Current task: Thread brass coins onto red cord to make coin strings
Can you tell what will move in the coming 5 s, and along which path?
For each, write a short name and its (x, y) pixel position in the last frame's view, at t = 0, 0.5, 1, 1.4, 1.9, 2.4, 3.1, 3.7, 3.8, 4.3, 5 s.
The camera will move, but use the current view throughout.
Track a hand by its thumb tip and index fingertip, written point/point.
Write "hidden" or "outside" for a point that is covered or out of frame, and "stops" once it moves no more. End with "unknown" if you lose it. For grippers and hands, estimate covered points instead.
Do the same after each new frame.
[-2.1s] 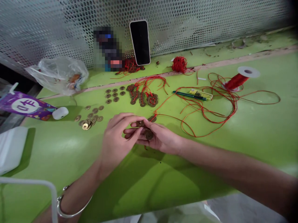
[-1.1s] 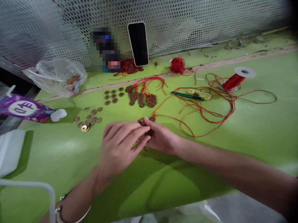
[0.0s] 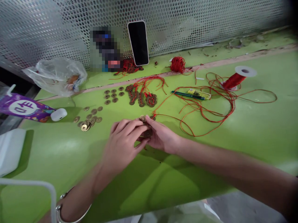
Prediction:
small stack of brass coins: (142, 120) (143, 119) (143, 119) (139, 125) (138, 126) (137, 127) (139, 123) (139, 124) (139, 124) (130, 117) (120, 98)
left hand: (146, 136)/(149, 129) (145, 135)/(148, 130) (144, 132)/(145, 128) (142, 127)/(138, 123) (141, 126)/(134, 125) (141, 127)/(135, 126) (138, 128)/(140, 120) (140, 126)/(140, 120) (140, 126)/(141, 119) (131, 120)/(134, 113) (123, 100)/(122, 98)
right hand: (142, 115)/(138, 122) (143, 116)/(137, 121) (144, 118)/(137, 122) (141, 118)/(130, 125) (140, 121)/(128, 128) (138, 122)/(132, 131) (141, 119)/(129, 129) (141, 119)/(130, 128) (140, 119)/(130, 130) (140, 120)/(132, 128) (140, 120)/(130, 127)

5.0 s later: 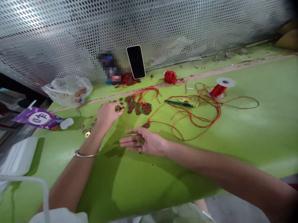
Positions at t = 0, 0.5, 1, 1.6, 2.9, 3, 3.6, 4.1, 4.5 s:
small stack of brass coins: (141, 141) (141, 141) (141, 139) (132, 132) (135, 129) (134, 128) (136, 127) (132, 129) (133, 130)
left hand: (122, 109)/(122, 108) (123, 107)/(122, 105) (142, 143)/(142, 133) (132, 134)/(134, 128) (130, 134)/(132, 127) (129, 133)/(131, 127) (129, 132)/(130, 126) (132, 134)/(131, 127) (135, 134)/(131, 128)
right hand: (136, 127)/(127, 134) (138, 126)/(128, 133) (142, 123)/(131, 129) (135, 131)/(129, 130) (135, 130)/(133, 125) (136, 129)/(135, 124) (137, 126)/(138, 122) (138, 128)/(136, 127) (138, 133)/(131, 132)

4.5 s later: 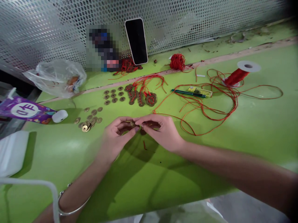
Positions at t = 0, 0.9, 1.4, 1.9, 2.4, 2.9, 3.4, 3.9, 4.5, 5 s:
small stack of brass coins: (136, 124) (132, 123) (136, 125) (137, 125) (136, 124) (136, 124) (136, 125) (129, 121) (134, 125) (136, 128)
left hand: (140, 129)/(134, 121) (134, 124)/(133, 119) (134, 126)/(137, 123) (133, 128)/(137, 123) (135, 128)/(139, 119) (135, 128)/(137, 121) (136, 128)/(138, 121) (131, 125)/(128, 119) (134, 128)/(132, 122) (136, 131)/(137, 126)
right hand: (143, 126)/(135, 126) (150, 121)/(145, 125) (138, 127)/(139, 129) (138, 128)/(137, 128) (139, 124)/(139, 126) (138, 125)/(138, 127) (137, 124)/(137, 126) (143, 133)/(138, 130) (141, 122)/(140, 127) (140, 124)/(143, 136)

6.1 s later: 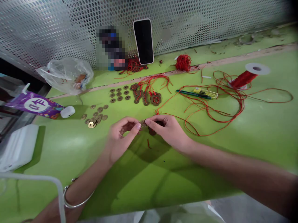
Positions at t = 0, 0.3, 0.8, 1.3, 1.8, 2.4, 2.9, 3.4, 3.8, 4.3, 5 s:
small stack of brass coins: (143, 124) (150, 120) (146, 118) (143, 122) (144, 122) (143, 123) (146, 121) (144, 122) (144, 123) (143, 124) (143, 125)
brass coin: hidden (138, 121) (136, 118) (141, 122) (143, 122) (142, 123) (137, 120) (142, 123) (143, 124) (142, 124) (96, 110)
left hand: (142, 126)/(141, 127) (138, 124)/(136, 126) (134, 121)/(134, 123) (142, 126)/(140, 129) (143, 126)/(142, 129) (142, 127)/(140, 129) (137, 123)/(135, 127) (143, 127)/(140, 130) (146, 127)/(142, 131) (145, 128)/(140, 130) (104, 110)/(101, 108)
right hand: (145, 123)/(143, 126) (152, 121)/(140, 119) (146, 118)/(151, 116) (142, 124)/(149, 122) (141, 124)/(149, 123) (143, 122)/(145, 124) (146, 119)/(144, 117) (144, 123)/(146, 120) (144, 124)/(146, 121) stops

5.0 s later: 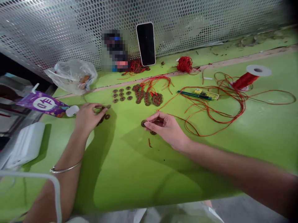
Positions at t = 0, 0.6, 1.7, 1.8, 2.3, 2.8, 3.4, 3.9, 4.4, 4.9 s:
small stack of brass coins: (144, 124) (145, 124) (140, 126) (140, 126) (141, 126) (139, 130) (108, 94) stops
left hand: (106, 110)/(104, 108) (106, 108)/(100, 110) (140, 127)/(141, 123) (141, 127)/(143, 124) (143, 129)/(147, 121) (141, 132)/(146, 123) (114, 99)/(111, 92) (108, 90)/(104, 91) (110, 92)/(105, 93) (107, 108)/(106, 106)
right hand: (143, 124)/(147, 122) (143, 125)/(148, 123) (141, 132)/(145, 128) (141, 131)/(145, 127) (142, 127)/(146, 125) (143, 127)/(144, 130) (142, 126)/(142, 129) (142, 128)/(141, 131) (141, 129)/(140, 133) (141, 130)/(140, 134)

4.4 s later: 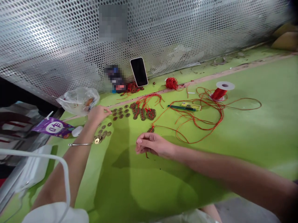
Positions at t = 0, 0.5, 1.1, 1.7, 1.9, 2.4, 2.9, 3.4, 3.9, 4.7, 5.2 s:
brass coin: (103, 127) (102, 126) (101, 125) (132, 139) (133, 141) (132, 143) (133, 142) (129, 147) (128, 145) stops
brass coin: hidden hidden hidden hidden hidden hidden (102, 135) (130, 141) (135, 142) stops
left hand: (113, 112)/(108, 112) (110, 126)/(109, 124) (112, 125)/(108, 125) (135, 139)/(132, 136) (136, 140)/(134, 138) (111, 133)/(110, 131) (110, 136)/(108, 135) (130, 142)/(127, 140) (134, 147)/(136, 148) (138, 146)/(137, 139) (132, 143)/(131, 134)
right hand: (138, 142)/(138, 145) (137, 142)/(138, 146) (137, 142)/(138, 146) (138, 137)/(138, 142) (140, 138)/(139, 139) (140, 138)/(139, 137) (139, 139)/(139, 138) (137, 142)/(135, 141) (139, 144)/(134, 143) (139, 143)/(135, 145) (139, 144)/(135, 145)

